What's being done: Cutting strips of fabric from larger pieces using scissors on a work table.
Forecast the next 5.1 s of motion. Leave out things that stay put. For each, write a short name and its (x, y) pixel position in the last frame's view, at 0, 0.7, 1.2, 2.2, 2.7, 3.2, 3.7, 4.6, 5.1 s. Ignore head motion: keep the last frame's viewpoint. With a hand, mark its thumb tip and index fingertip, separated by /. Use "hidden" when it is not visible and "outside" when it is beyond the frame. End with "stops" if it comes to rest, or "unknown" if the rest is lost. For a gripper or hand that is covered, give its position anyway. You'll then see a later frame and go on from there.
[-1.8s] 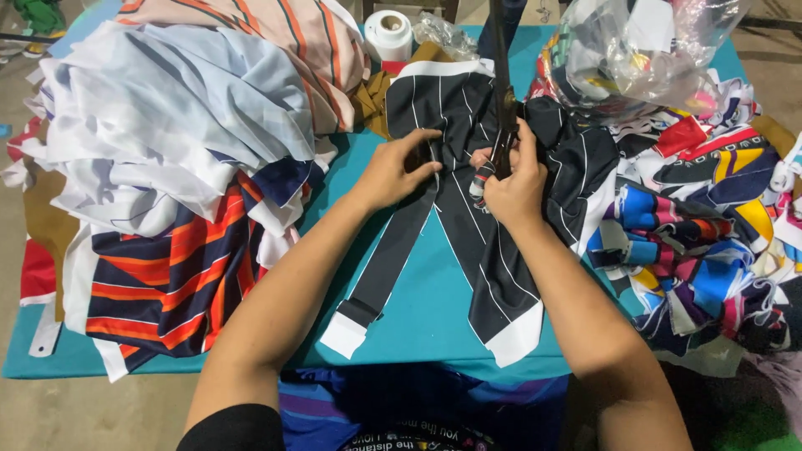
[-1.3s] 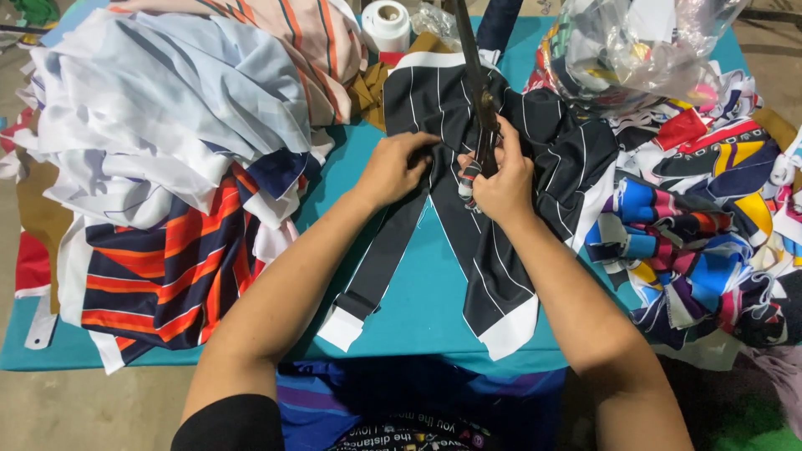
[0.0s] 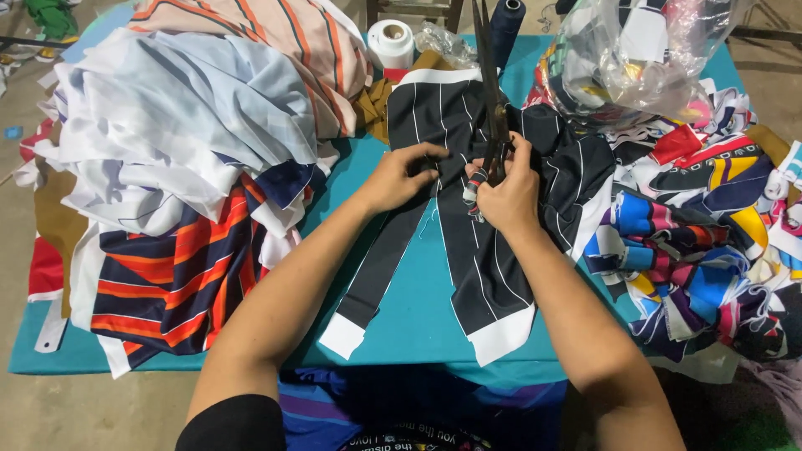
large tailor scissors with wrapped handle: (496, 115) (494, 123) (482, 144) (468, 242) (450, 227) (429, 208) (431, 204) stops
left hand: (434, 169)/(448, 148) (418, 156)/(442, 153) (422, 150)/(445, 135) (426, 152)/(425, 108) (420, 156)/(412, 103) (417, 161)/(410, 101) (416, 166)/(409, 102) stops
right hand: (468, 168)/(501, 136) (467, 171)/(507, 127) (453, 167)/(469, 161) (500, 267)/(466, 290) (466, 257)/(439, 245) (447, 259)/(417, 229) (442, 253)/(423, 226) (436, 244)/(419, 226) (433, 243)/(419, 226)

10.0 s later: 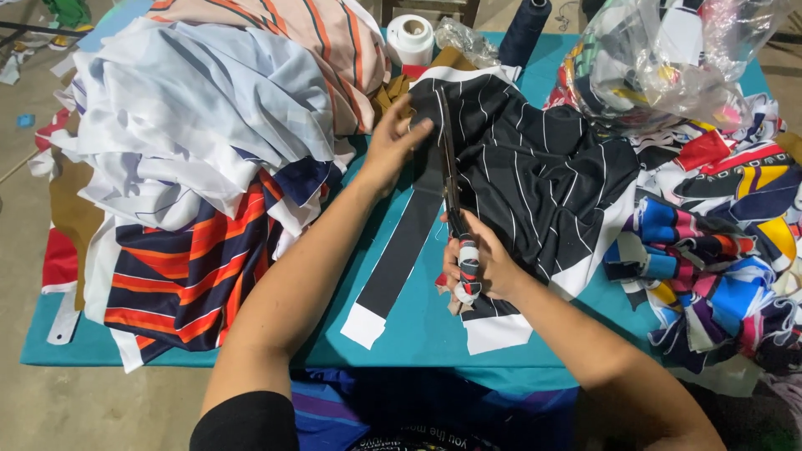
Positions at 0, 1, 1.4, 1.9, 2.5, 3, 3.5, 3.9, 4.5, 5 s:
left hand: (430, 122)/(408, 96) (421, 122)/(426, 119) (430, 128)/(437, 122) (429, 129)/(437, 123) (422, 114)/(429, 112) (425, 117)/(436, 111) (424, 119)/(433, 113) (427, 124)/(436, 113) (434, 140)/(443, 127) (439, 142)/(448, 136)
right hand: (448, 246)/(440, 218) (448, 257)/(435, 229) (473, 271)/(439, 223) (449, 259)/(442, 225) (443, 254)/(438, 225) (450, 253)/(441, 225) (439, 255)/(439, 228) (440, 255)/(438, 223) (449, 248)/(443, 220) (450, 245)/(445, 218)

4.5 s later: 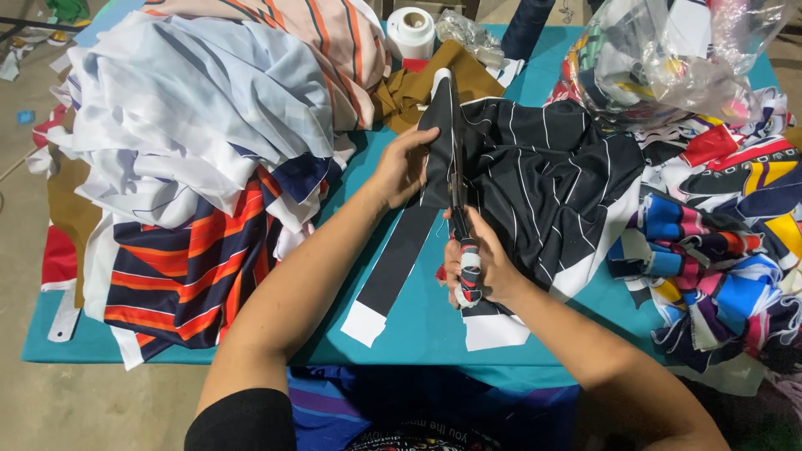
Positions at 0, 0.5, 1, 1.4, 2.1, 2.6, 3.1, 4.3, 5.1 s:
left hand: (436, 136)/(445, 123) (440, 138)/(450, 132) (441, 138)/(449, 136) (418, 103)/(427, 110) (413, 114)/(422, 116) (415, 112)/(425, 117) (416, 110)/(426, 117) (416, 110)/(425, 110) (426, 109)/(432, 109)

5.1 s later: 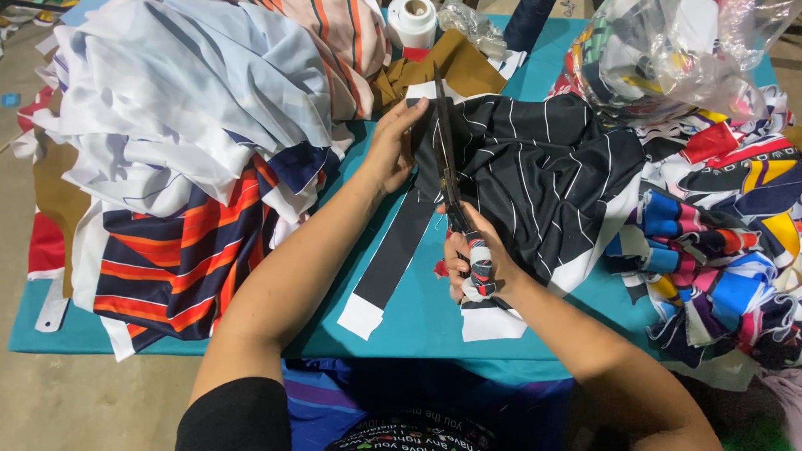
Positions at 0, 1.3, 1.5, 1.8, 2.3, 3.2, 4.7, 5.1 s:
large tailor scissors with wrapped handle: (451, 188) (459, 183) (458, 183) (458, 183) (457, 183) (455, 184) (465, 172) (536, 145)
black pinstriped fabric: (534, 175) (538, 175) (537, 175) (538, 175) (538, 174) (538, 175) (544, 173) (572, 149)
left hand: (427, 99)/(432, 100) (434, 109)/(443, 110) (434, 108)/(444, 110) (432, 109)/(442, 111) (433, 111)/(441, 112) (433, 112)/(440, 117) (443, 119)/(452, 116) (471, 148)/(470, 147)
right hand: (448, 232)/(435, 211) (454, 227)/(446, 209) (452, 229)/(446, 211) (452, 228)/(444, 209) (451, 231)/(444, 211) (444, 229)/(439, 207) (442, 218)/(449, 187) (536, 200)/(542, 160)

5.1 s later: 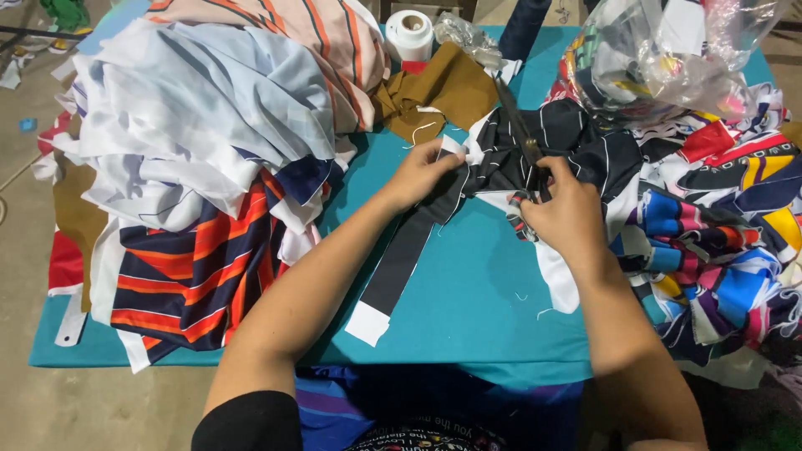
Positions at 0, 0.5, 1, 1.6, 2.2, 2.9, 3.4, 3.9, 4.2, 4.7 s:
black fabric strip with white ends: (415, 229) (414, 232) (408, 232) (400, 255) (401, 249) (396, 255) stops
left hand: (466, 155)/(465, 154) (471, 169)/(474, 169) (472, 171)/(473, 163) (449, 194)/(442, 198) (430, 177)/(426, 173) (485, 243)/(474, 230) (473, 251)/(478, 218) (464, 251)/(470, 221) (454, 228)/(464, 216) (434, 230)/(461, 203)
right hand: (532, 204)/(537, 165) (598, 194)/(587, 197) (477, 169)/(485, 144) (470, 198)/(461, 176) (457, 190)/(464, 150) (429, 209)/(470, 144) (413, 224)/(413, 196) (530, 235)/(527, 178) (560, 182)/(564, 153) (448, 171)/(456, 145)

